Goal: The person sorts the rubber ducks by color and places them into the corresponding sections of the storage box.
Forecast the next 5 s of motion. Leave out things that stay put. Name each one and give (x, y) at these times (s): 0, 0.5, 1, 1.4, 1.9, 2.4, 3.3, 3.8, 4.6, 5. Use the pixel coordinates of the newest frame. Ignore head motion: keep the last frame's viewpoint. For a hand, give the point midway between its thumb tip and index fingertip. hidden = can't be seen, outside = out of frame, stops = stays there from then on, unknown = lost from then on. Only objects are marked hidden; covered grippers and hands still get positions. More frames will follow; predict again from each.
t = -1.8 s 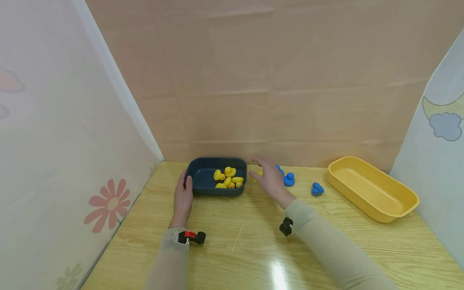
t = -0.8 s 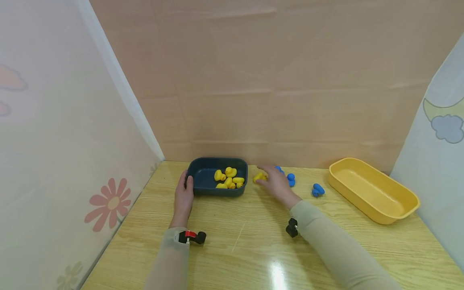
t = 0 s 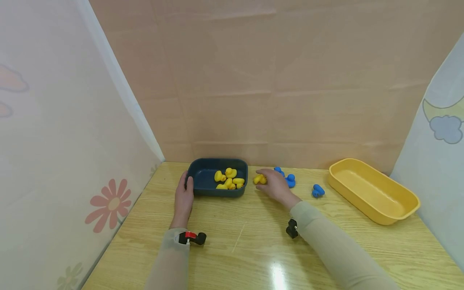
yellow rubber duck: (260, 179) (260, 181) (259, 183) (257, 174) (250, 168) (237, 171) (227, 177) (222, 178) stops
right hand: (261, 180) (261, 182) (262, 184) (263, 175) (256, 170) (244, 172) (233, 178) (238, 178) (253, 176) (265, 177)

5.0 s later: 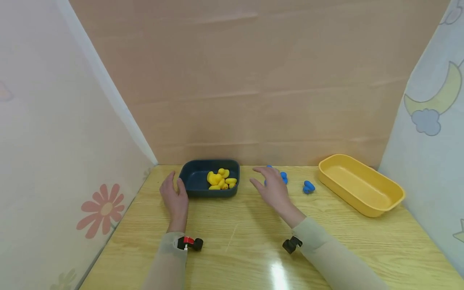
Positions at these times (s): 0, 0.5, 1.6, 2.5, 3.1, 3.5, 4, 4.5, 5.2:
blue rubber duck: (309, 187) (309, 187) (309, 187) (309, 187) (309, 187) (309, 187) (309, 187) (308, 188) (299, 185)
left hand: (178, 176) (192, 171) (255, 179) (292, 186) (308, 183) (315, 184) (318, 188) (316, 190) (304, 187)
right hand: (255, 175) (273, 180) (341, 189) (395, 198) stops

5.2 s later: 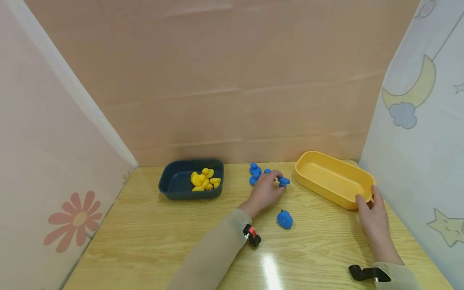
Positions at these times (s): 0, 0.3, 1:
yellow plastic tray: (334, 180) (328, 180) (318, 180)
right hand: (378, 191) (375, 188) (366, 181)

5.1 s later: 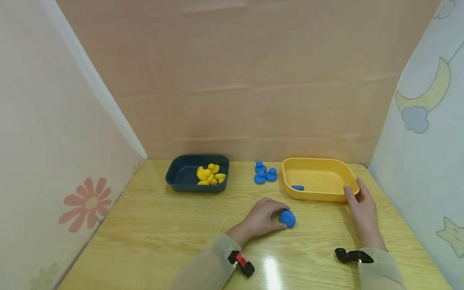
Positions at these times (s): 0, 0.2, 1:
blue rubber duck: (288, 218) (288, 217) (283, 192)
left hand: (294, 220) (293, 220) (288, 194)

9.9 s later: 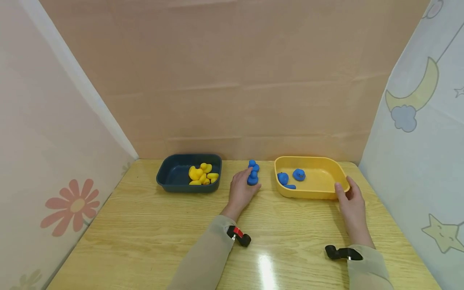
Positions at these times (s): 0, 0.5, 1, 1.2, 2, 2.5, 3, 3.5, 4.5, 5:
blue rubber duck: (253, 179) (253, 179) (253, 179) (253, 178) (270, 175) (286, 177) (292, 176) (295, 182) stops
left hand: (260, 177) (259, 179) (258, 178) (259, 178) (276, 175) (293, 177) (298, 176) (296, 173) (261, 162) (259, 164)

